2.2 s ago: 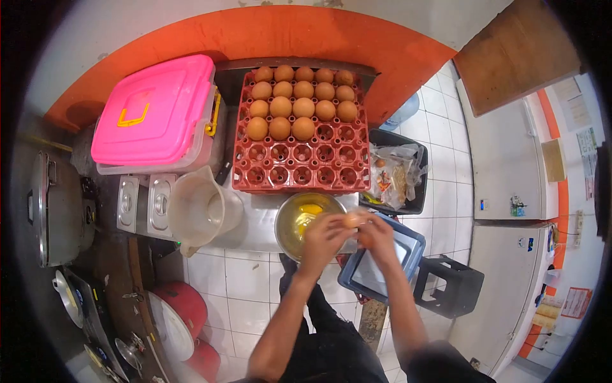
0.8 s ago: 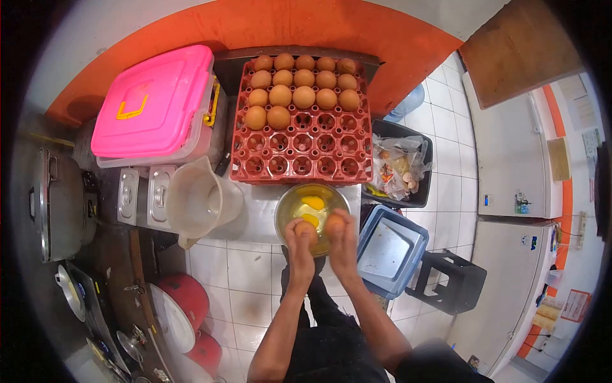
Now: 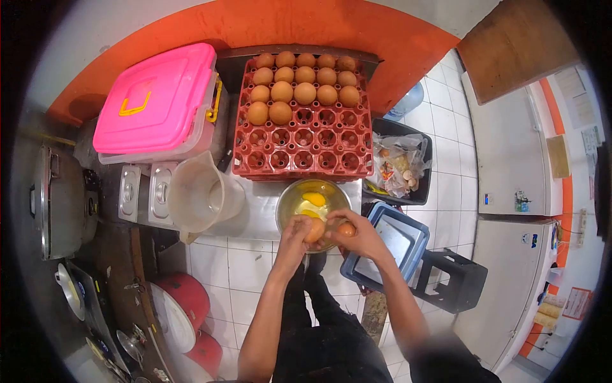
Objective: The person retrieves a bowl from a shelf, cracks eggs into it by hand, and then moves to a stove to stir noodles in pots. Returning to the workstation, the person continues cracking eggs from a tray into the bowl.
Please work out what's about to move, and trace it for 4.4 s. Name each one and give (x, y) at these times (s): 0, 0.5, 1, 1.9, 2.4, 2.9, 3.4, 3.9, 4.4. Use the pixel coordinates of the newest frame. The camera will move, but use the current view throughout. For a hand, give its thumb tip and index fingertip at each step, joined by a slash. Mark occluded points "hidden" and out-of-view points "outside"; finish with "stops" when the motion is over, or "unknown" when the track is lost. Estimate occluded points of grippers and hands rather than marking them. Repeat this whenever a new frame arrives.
brown egg: (346, 230) (337, 232) (336, 226) (365, 215) (381, 208) (337, 219) (336, 218) (320, 223) (316, 230)
brown egg: (313, 230) (314, 230) (315, 221) (414, 151) hidden hidden hidden hidden hidden
brown egg: (280, 113) (280, 113) (280, 113) (280, 113) (283, 117) (311, 231) (307, 227) (298, 231) (297, 235)
left hand: (306, 220)/(312, 218) (318, 235)/(315, 221) (316, 233)/(308, 219) (347, 146)/(346, 126) (285, 123)/(284, 92) (311, 228)/(308, 220) (312, 225)/(304, 215) (318, 231)/(311, 219) (315, 237)/(307, 224)
right hand: (331, 230)/(330, 215) (326, 236)/(320, 216) (323, 229)/(323, 212) (432, 174)/(434, 169) (387, 192)/(384, 193) (338, 214)/(340, 205) (336, 214)/(337, 205) (325, 223)/(322, 211) (321, 235)/(320, 219)

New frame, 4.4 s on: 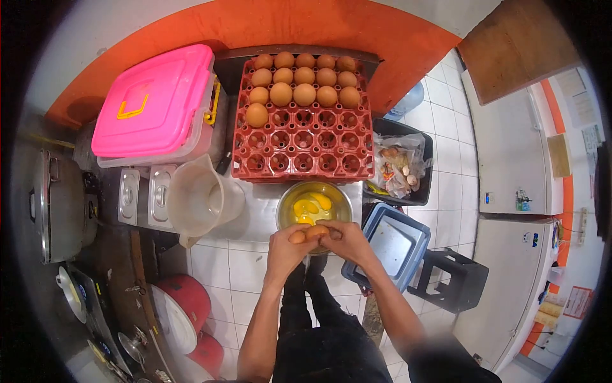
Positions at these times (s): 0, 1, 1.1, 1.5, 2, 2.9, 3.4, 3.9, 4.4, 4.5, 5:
brown egg: (317, 233) (362, 205) (398, 185) (383, 148) stops
brown egg: (297, 237) (321, 230) (314, 234) (308, 243) (298, 232) (307, 239) (304, 230) (309, 227) (316, 229) (313, 230) (315, 225)
brown egg: (256, 115) (256, 115) (256, 115) (256, 117) (340, 190) (327, 230) (341, 214) (349, 222) (340, 226) (338, 226) (342, 230)
left hand: (316, 240)/(307, 227) (339, 233)/(330, 216) (331, 235)/(323, 220) (303, 239)/(306, 228) (293, 229)/(295, 218) (299, 228)/(306, 221) (293, 224)/(298, 216) (300, 220)/(304, 216) (318, 231)/(316, 221) (316, 237)/(311, 222) (301, 237)/(311, 219)
right hand: (322, 238)/(320, 222) (371, 211)/(366, 192) (397, 193)/(399, 177) (270, 129)/(261, 108) (338, 188)/(342, 169) (328, 216)/(325, 217) (338, 217)/(339, 203) (336, 220)/(338, 210) (327, 234)/(324, 218) (326, 234)/(324, 219) (331, 229)/(325, 215)

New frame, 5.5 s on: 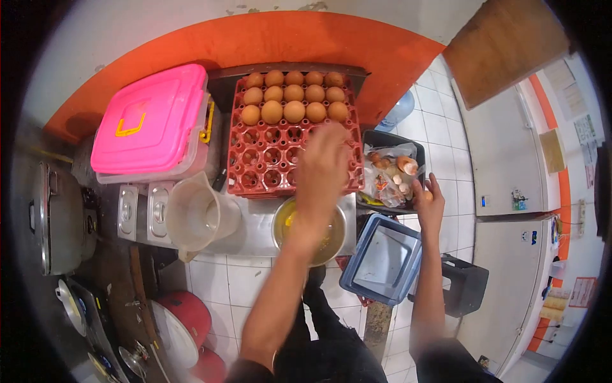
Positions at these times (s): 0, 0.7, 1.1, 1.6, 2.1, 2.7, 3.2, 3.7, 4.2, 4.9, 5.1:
brown egg: (347, 234) (359, 227) (340, 227) (343, 232) (338, 240) (335, 240) (387, 225) (394, 218) (369, 222) (338, 224) (317, 234)
brown egg: (338, 112) (301, 195) (300, 237) (300, 238) (315, 243) (308, 241) (385, 202) hidden hidden hidden hidden
brown egg: (316, 112) (316, 112) (316, 112) (316, 112) (316, 112) (316, 112) (316, 112) hidden hidden (305, 242) (301, 241)
left hand: (348, 151)/(345, 135) (306, 189)/(304, 175) (297, 235)/(297, 225) (299, 236)/(299, 227) (320, 244)/(320, 234) (300, 250)/(302, 237) (367, 215)/(369, 196) (316, 118)/(327, 101) (316, 117)/(326, 101) (306, 242)/(300, 232) (303, 242)/(299, 232)
right hand: (417, 182)/(429, 176) (366, 217)/(361, 217) (339, 224)/(338, 216) (335, 228)/(336, 224) (325, 247)/(320, 231) (323, 241)/(319, 226) (392, 204)/(382, 200) (402, 201)/(391, 205) (379, 205)/(369, 204) (333, 223)/(339, 208) (318, 232)/(323, 214)

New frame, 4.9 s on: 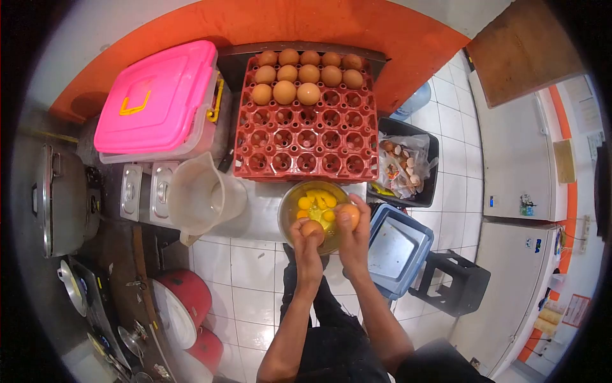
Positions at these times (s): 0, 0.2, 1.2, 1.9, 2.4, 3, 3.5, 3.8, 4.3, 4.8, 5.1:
brown egg: (348, 215) (326, 223) (317, 226) (317, 226) (306, 225) (383, 196) (416, 180) stops
brown egg: (312, 231) (308, 229) (297, 239) (301, 239) (293, 235) (312, 241) (328, 246) (304, 234) (319, 231) stops
brown egg: (308, 94) (308, 94) (308, 94) (308, 94) (308, 94) (308, 94) (306, 95) (364, 146) (338, 231) (354, 229) (347, 233)
left hand: (313, 232)/(307, 220) (310, 231)/(306, 220) (317, 238)/(309, 221) (317, 238)/(310, 223) (303, 235)/(303, 216) (382, 207)/(371, 199) (336, 244)/(335, 234) (299, 233)/(302, 220) (319, 231)/(321, 222) (313, 232)/(314, 221) (317, 226)/(322, 222)
right hand: (343, 214)/(350, 198) (326, 222)/(333, 203) (321, 227)/(319, 214) (324, 233)/(331, 209) (336, 227)/(331, 206) (410, 188)/(411, 175) (308, 104)/(306, 83) (352, 149)/(367, 130) (338, 233)/(343, 213) (344, 230)/(348, 214) (334, 237)/(327, 218)

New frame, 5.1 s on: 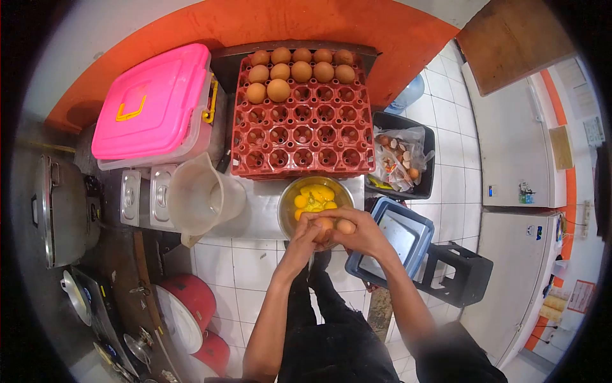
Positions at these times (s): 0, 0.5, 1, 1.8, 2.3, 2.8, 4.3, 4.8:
brown egg: (322, 228) (316, 230) (315, 222) (346, 199) hidden hidden hidden hidden
brown egg: (346, 226) (338, 225) (337, 224) (355, 224) (408, 205) (368, 218) (345, 222) (349, 224)
brown egg: (278, 91) (278, 91) (278, 91) (278, 91) (282, 92) (300, 207) (321, 218) (322, 215)
left hand: (316, 221)/(321, 216) (315, 223)/(320, 222) (316, 230)/(311, 213) (341, 214)/(339, 189) (287, 99)/(288, 76) (296, 182)/(297, 180) (318, 224)/(313, 216) (307, 228)/(312, 213)
right hand: (334, 231)/(326, 212) (326, 231)/(320, 215) (323, 231)/(323, 211) (356, 208)/(354, 192) (421, 184)/(415, 178) (382, 207)/(372, 200) (330, 225)/(330, 205) (339, 224)/(335, 203)

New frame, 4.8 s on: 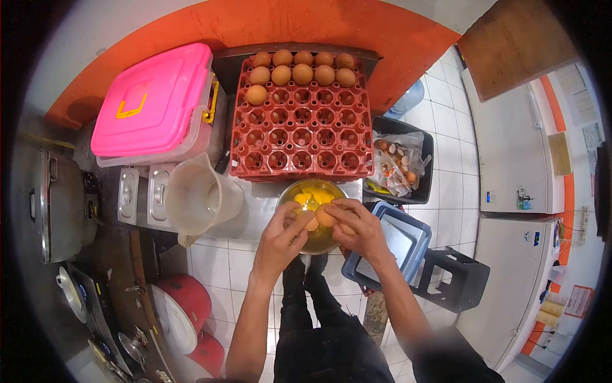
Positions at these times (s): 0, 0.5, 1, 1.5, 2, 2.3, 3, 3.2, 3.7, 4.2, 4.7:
brown egg: (347, 227) (422, 202) (382, 219) (344, 219) (335, 220) (336, 218) (346, 226) (345, 226) (344, 226) (408, 200) (399, 211)
brown egg: (320, 217) (418, 168) hidden hidden hidden hidden hidden hidden hidden hidden hidden
brown egg: (255, 95) (255, 95) (256, 88) (320, 227) (313, 224) (314, 222) (324, 227) (322, 224) (320, 219) (403, 169) hidden
left hand: (305, 231)/(310, 215) (304, 102)/(297, 82) (264, 84)/(250, 73) (307, 221)/(317, 212) (299, 220)/(311, 213) (301, 216)/(311, 210) (318, 218)/(320, 216) (324, 234)/(318, 218) (307, 228)/(313, 208) (366, 168)/(368, 151) (268, 83)/(262, 55)
right hand: (336, 227)/(333, 206) (441, 187)/(428, 182) (403, 201)/(385, 203) (353, 215)/(346, 207) (337, 215)/(337, 206) (335, 213)/(337, 206) (332, 235)/(330, 215) (330, 231)/(331, 213) (332, 227)/(328, 205) (419, 183)/(411, 176) (415, 199)/(399, 200)

